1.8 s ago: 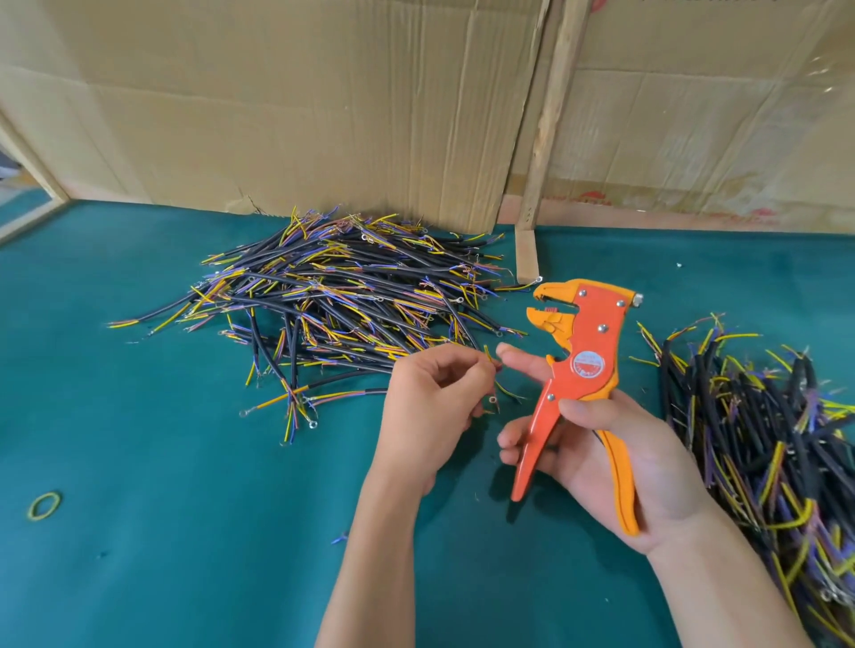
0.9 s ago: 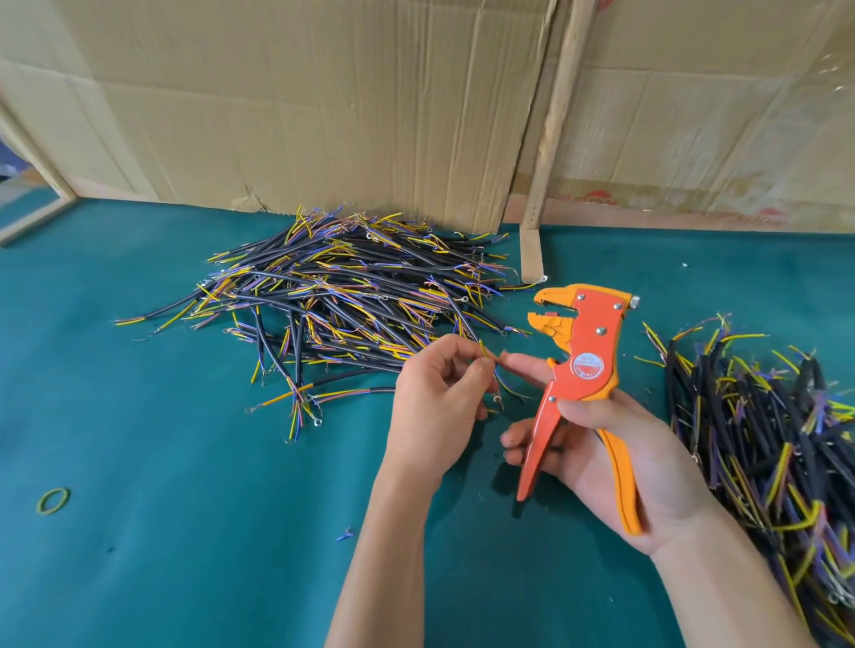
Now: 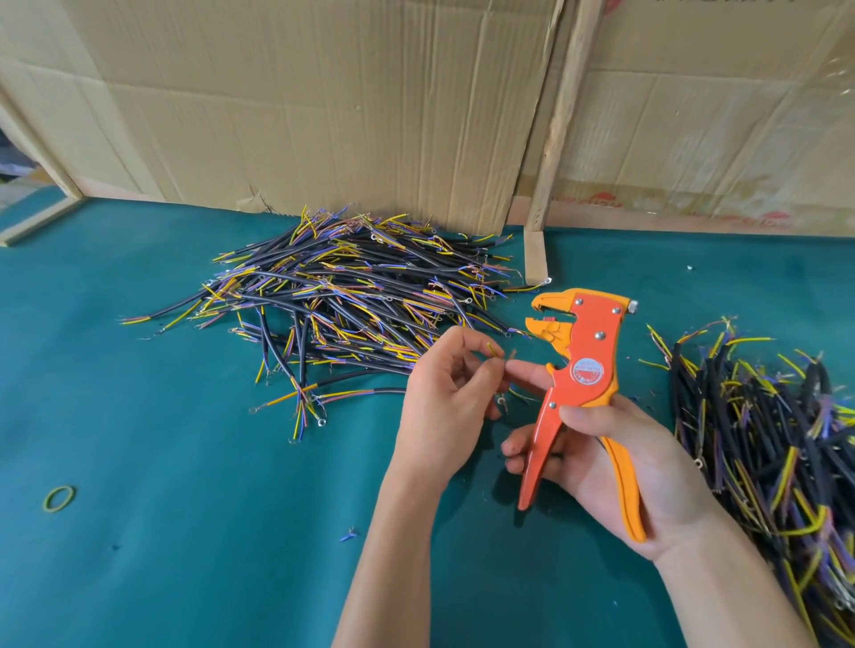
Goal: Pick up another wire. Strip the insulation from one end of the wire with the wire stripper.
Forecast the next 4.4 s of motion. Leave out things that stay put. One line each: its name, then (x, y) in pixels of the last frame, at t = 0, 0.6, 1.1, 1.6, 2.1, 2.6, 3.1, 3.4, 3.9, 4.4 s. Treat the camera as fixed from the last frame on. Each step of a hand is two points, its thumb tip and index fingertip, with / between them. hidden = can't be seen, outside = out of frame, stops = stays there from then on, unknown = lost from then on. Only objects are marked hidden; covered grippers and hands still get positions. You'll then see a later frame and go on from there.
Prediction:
orange wire stripper: (583, 387) (568, 389) (566, 391) (563, 391) (558, 391) (577, 385) (569, 404) (558, 409) stops
black wire with colored leads: (498, 374) (491, 375) (488, 381) (488, 386) (480, 394) (489, 422) (443, 368) (446, 369) stops
left hand: (491, 362)/(494, 362) (499, 350)/(493, 361) (486, 351)/(493, 357) (486, 345)/(482, 363) (476, 359)/(487, 351) (504, 380)/(509, 351) (465, 364)/(479, 336) (463, 368)/(484, 344) stops
right hand: (557, 417)/(508, 373) (533, 420)/(494, 371) (530, 415)/(491, 364) (529, 417)/(488, 365) (525, 420)/(487, 364) (542, 409)/(506, 360) (538, 432)/(500, 410) (525, 435)/(487, 422) (525, 400)/(491, 429) (531, 393)/(510, 436)

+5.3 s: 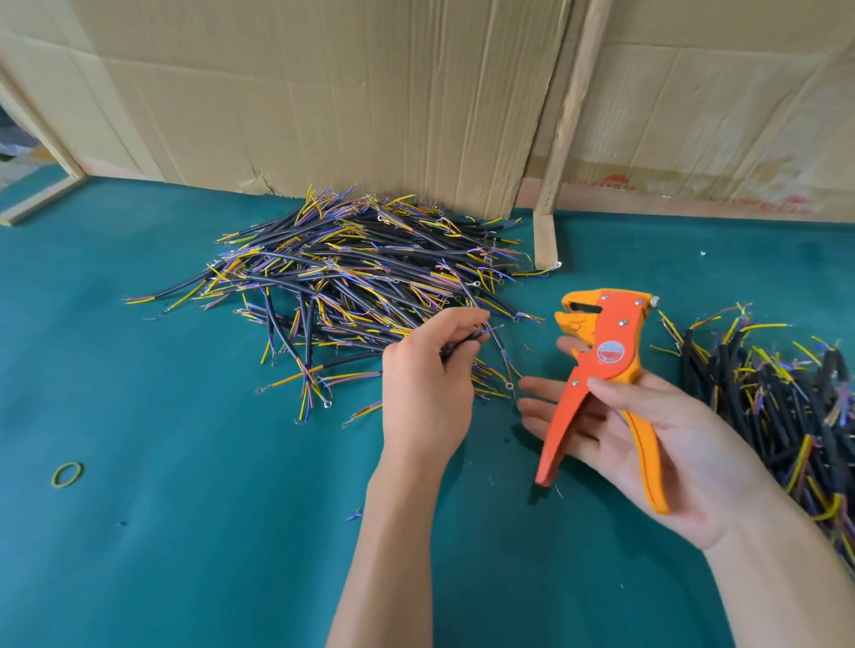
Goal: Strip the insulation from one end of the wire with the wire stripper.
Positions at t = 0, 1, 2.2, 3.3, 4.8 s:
orange wire stripper: (605, 370) (551, 391) (553, 389) (565, 380) (553, 388)
left hand: (465, 348)/(488, 320) (464, 353)/(487, 320) (468, 355)/(489, 320) (477, 349)/(467, 284) (459, 345)/(465, 301)
right hand: (585, 387)/(551, 345) (510, 424)/(496, 420) (505, 407)/(520, 417) (518, 391)/(552, 427) (503, 413)/(515, 421)

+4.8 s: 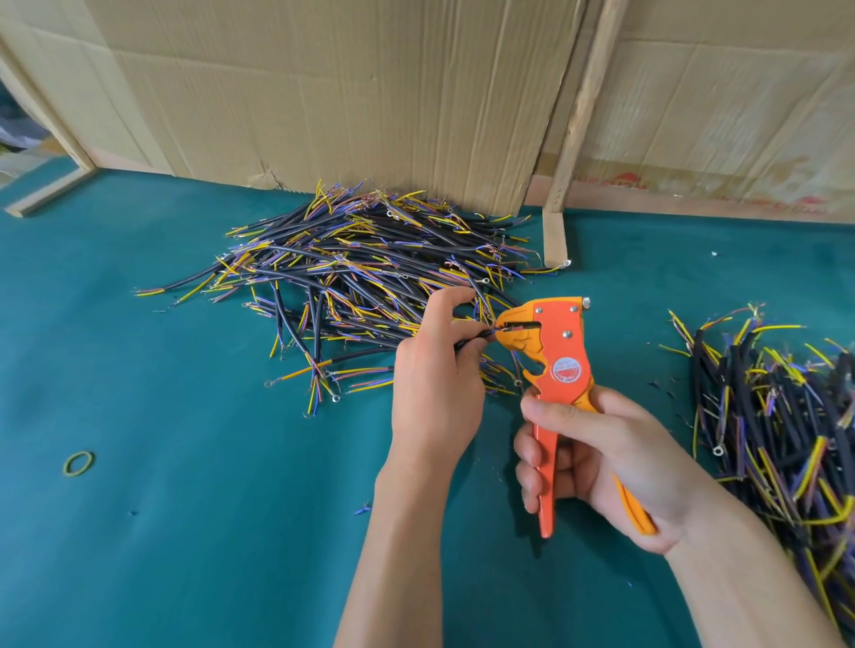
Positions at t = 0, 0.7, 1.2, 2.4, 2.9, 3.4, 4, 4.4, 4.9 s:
orange wire stripper: (565, 386) (579, 376) (578, 379) (565, 383) (614, 354) (620, 354) (630, 354) (593, 362) (596, 360)
black wire with colored leads: (462, 345) (464, 344) (457, 349) (458, 337) (471, 350) (495, 366) (480, 361) (482, 350) (490, 361)
left hand: (469, 341)/(476, 298) (474, 340)/(479, 300) (487, 335)/(491, 326) (486, 305)/(491, 325) (487, 343)/(501, 342) (516, 372)/(539, 363) (511, 366)/(531, 360) (510, 351)/(530, 340) (523, 357)/(537, 347)
right hand: (515, 410)/(526, 419) (528, 381)/(562, 424) (527, 413)/(520, 406) (524, 412)/(511, 409) (567, 386)/(537, 356) (565, 383)/(547, 344) (580, 383)/(561, 351) (544, 399)/(532, 337) (545, 390)/(534, 320)

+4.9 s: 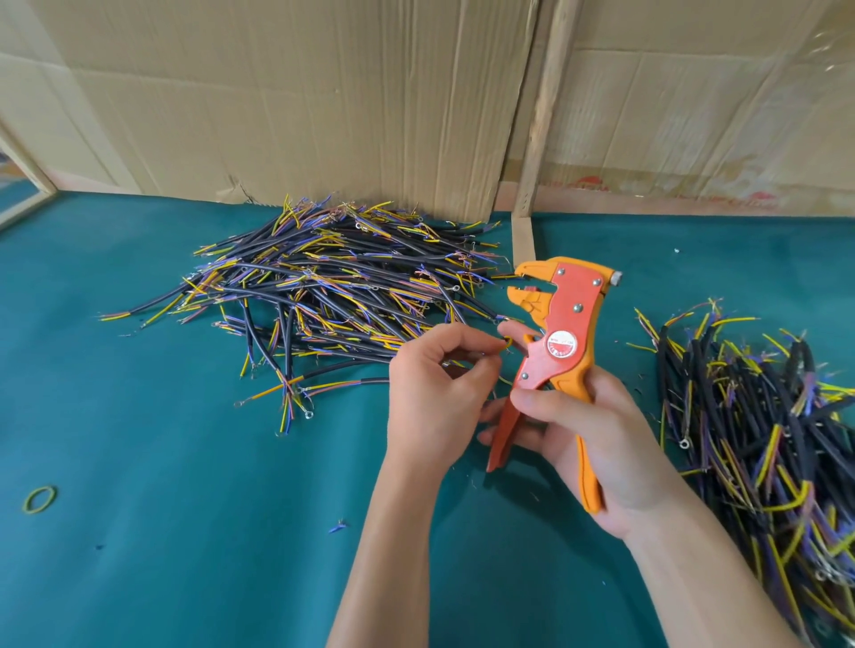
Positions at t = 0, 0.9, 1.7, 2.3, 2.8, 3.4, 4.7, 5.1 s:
orange wire stripper: (557, 361) (544, 376) (552, 376) (554, 370) (548, 381) stops
black wire with colored leads: (457, 367) (422, 355) stops
left hand: (489, 362)/(502, 351) (451, 339)/(467, 326) (456, 345)/(474, 334) (453, 342)/(470, 329) (450, 342)/(470, 331) (449, 344)/(470, 333) (449, 341)/(463, 329) (446, 342)/(461, 335)
right hand: (508, 393)/(497, 325) (516, 416)/(474, 392) (504, 395)/(505, 403) (493, 393)/(515, 407) (504, 433)/(501, 407) (496, 418)/(506, 420) (510, 422)/(493, 403) (508, 430)/(491, 405)

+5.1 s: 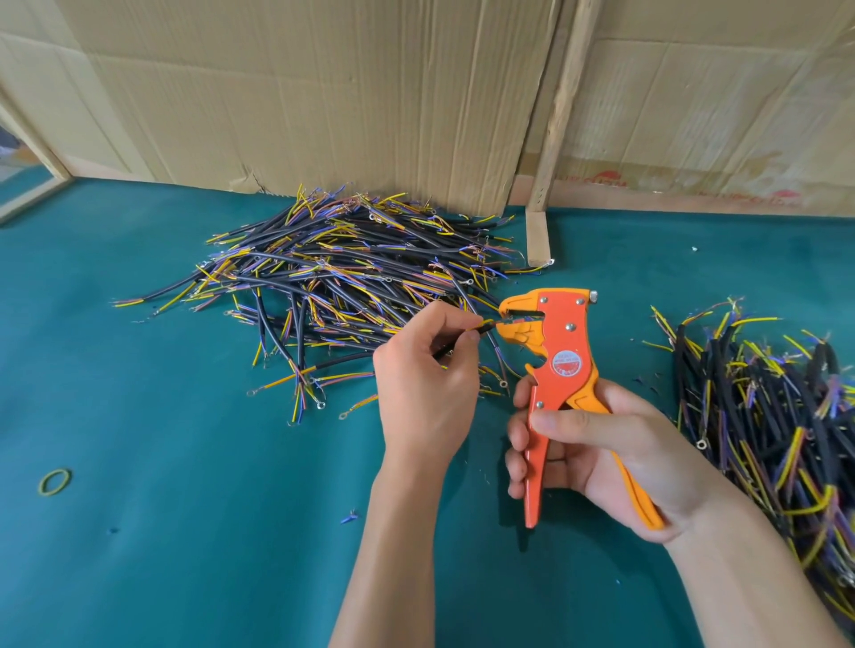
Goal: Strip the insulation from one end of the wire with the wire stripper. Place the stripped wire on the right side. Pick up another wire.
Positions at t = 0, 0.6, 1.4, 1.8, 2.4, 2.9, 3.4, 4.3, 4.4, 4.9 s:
orange wire stripper: (565, 379) (568, 382) (576, 375) (586, 375) (618, 371) (644, 368) (637, 369) (582, 370) stops
black wire with colored leads: (444, 349) (443, 349) (438, 347) (468, 333) hidden hidden hidden hidden hidden hidden
black wire with colored leads: hidden hidden hidden hidden hidden hidden (414, 301) (450, 369) (449, 362) (444, 351)
left hand: (462, 337)/(479, 331) (467, 337)/(485, 332) (461, 330)/(477, 325) (491, 331)/(503, 304) unknown
right hand: (528, 427)/(509, 402) (515, 413)/(527, 421) (523, 415)/(519, 401) (546, 403)/(520, 387) unknown

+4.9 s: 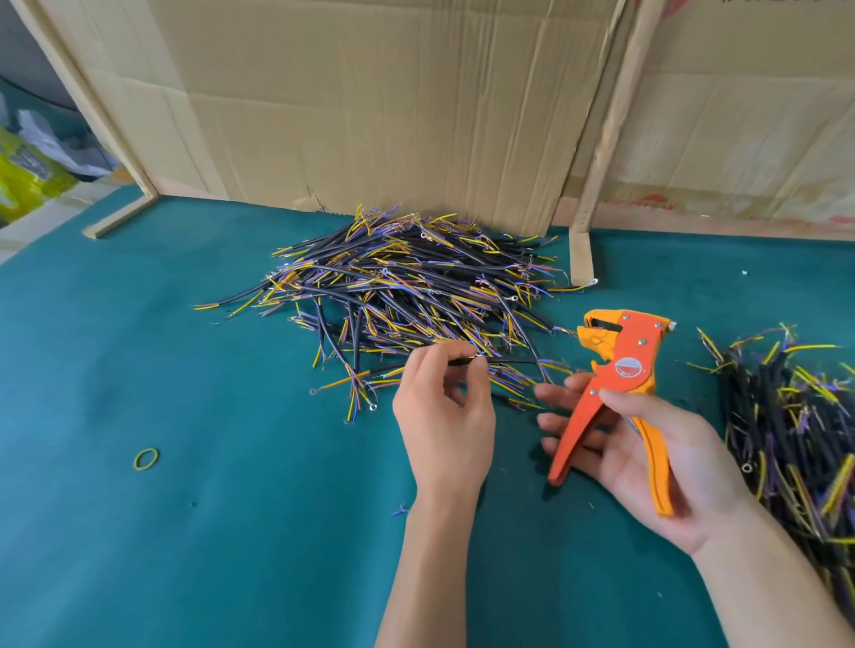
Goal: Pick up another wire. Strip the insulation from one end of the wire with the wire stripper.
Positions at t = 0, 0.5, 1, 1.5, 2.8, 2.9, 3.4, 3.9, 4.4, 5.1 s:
orange wire stripper: (623, 383) (662, 373) (695, 364) (721, 359) (631, 391) (652, 379) (666, 373) (664, 376) (639, 384) (596, 414)
black wire with colored leads: (492, 361) (496, 368) (510, 378) (519, 371) (468, 376) (479, 370) (520, 403) (514, 394) (490, 380) (475, 386)
left hand: (473, 360)/(477, 354) (492, 363)/(497, 370) (511, 387)/(514, 378) (513, 379)/(507, 381) (403, 340)/(400, 332) (409, 341)/(396, 336) (492, 355)/(497, 339) (534, 365)/(541, 367) (526, 363)/(532, 357) (503, 357)/(513, 355)
right hand: (596, 397)/(561, 383) (638, 381)/(589, 359) (672, 366)/(613, 330) (700, 363)/(637, 324) (603, 426)/(570, 411) (622, 407)/(589, 395) (627, 405)/(593, 377) (617, 404)/(586, 374) (596, 413)/(565, 394) (558, 459)/(536, 443)

